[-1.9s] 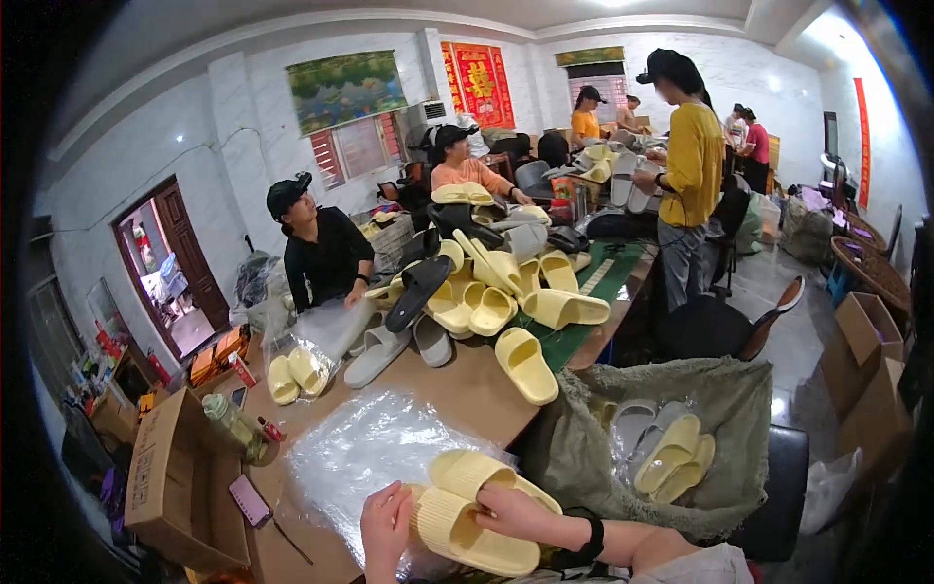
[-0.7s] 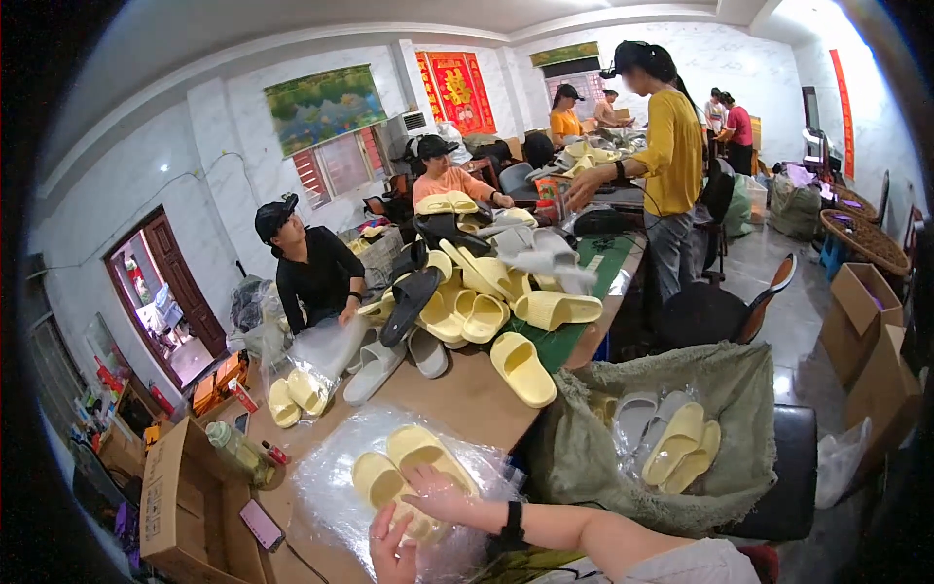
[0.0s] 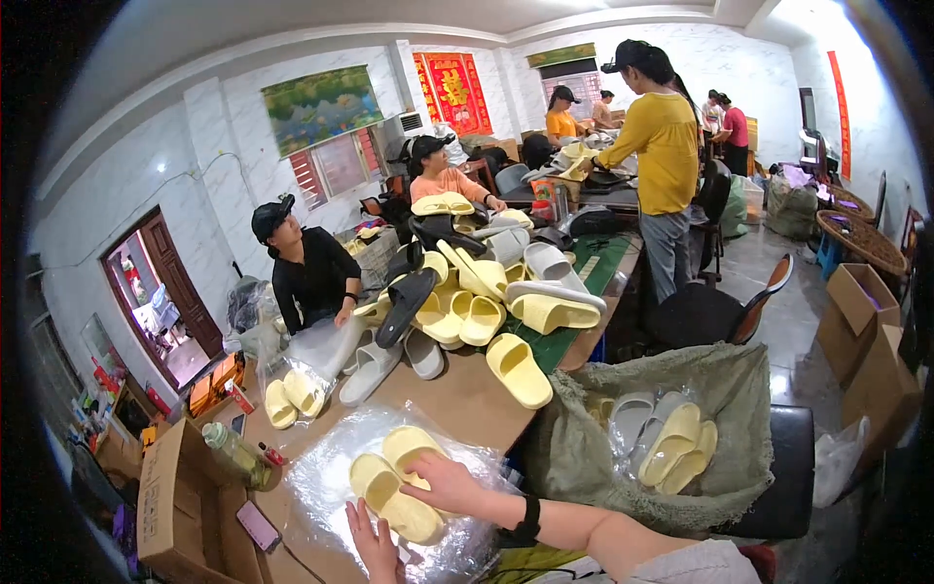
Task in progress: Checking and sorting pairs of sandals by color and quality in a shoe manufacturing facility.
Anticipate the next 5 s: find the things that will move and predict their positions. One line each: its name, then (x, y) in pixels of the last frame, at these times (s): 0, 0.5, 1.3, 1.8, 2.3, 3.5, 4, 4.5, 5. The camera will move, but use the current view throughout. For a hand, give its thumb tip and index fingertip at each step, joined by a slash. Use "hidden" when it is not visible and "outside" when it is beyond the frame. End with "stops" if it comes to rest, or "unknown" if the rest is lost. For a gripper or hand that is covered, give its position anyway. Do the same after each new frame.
right hand: (405, 488)/(410, 472) (418, 499)/(422, 483) stops

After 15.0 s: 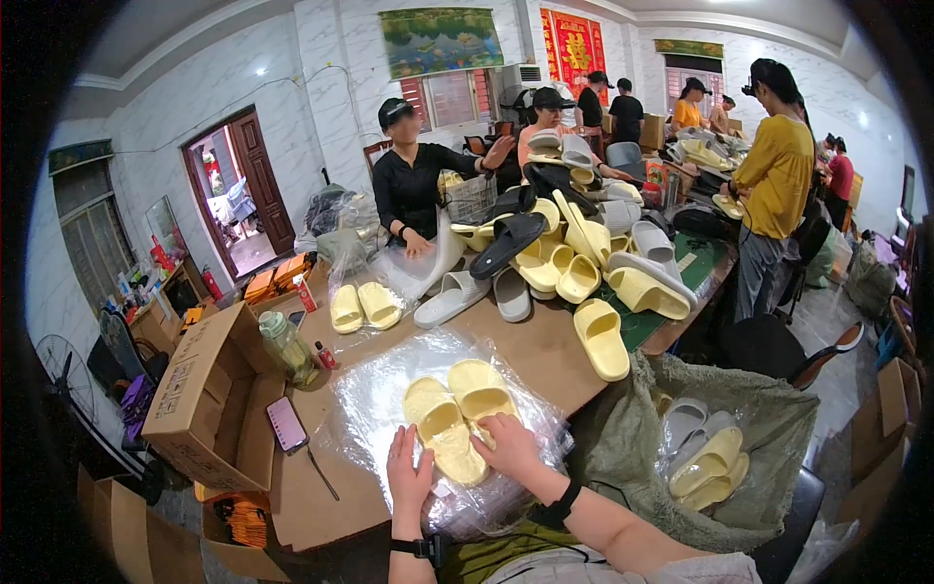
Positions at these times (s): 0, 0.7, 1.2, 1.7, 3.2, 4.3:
pair of yellow sandals: (461, 418) (460, 421) (460, 419) (568, 421) (653, 423) (653, 423)
clear plastic bag: (461, 428) (461, 431) (462, 432) (569, 438) (655, 428) (655, 428)
yellow sandal: (600, 340) (600, 340) (600, 340) (600, 340) (600, 340) (437, 433)
left hand: (429, 453)/(412, 427) (428, 454)/(412, 429) (422, 448)/(409, 430) (430, 454)/(416, 437) (424, 456)/(413, 440) (429, 457)/(422, 445)
right hand: (474, 439)/(482, 425) (450, 427)/(473, 426) (454, 415)/(469, 419) (575, 421)/(589, 425) (646, 388)/(651, 389) (498, 435)/(494, 416)

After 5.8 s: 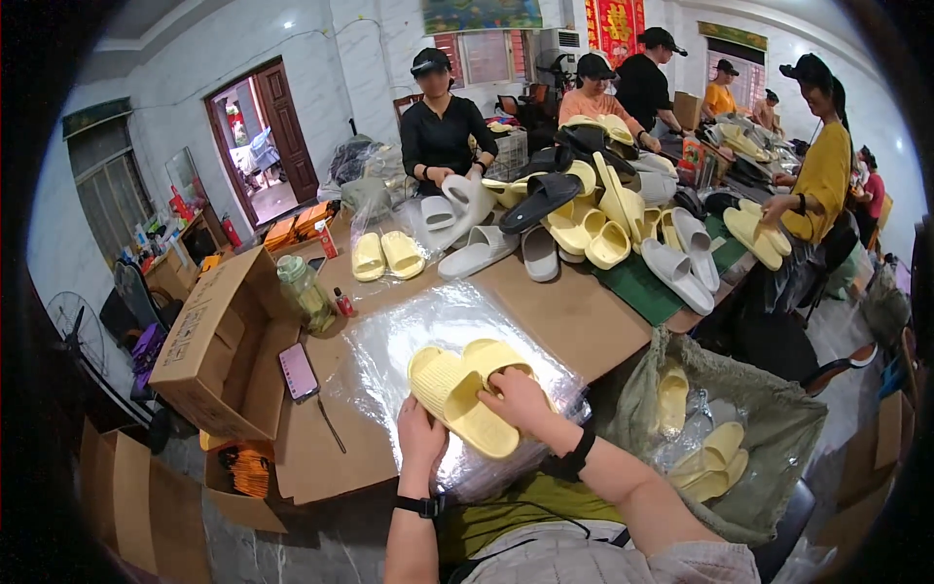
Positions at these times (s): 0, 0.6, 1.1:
yellow sandal: (460, 401) (500, 371) (592, 385)
yellow sandal: (508, 377) (553, 361) (628, 377)
right hand: (478, 397)/(494, 389) (519, 363)/(535, 372) (612, 385)/(619, 397)

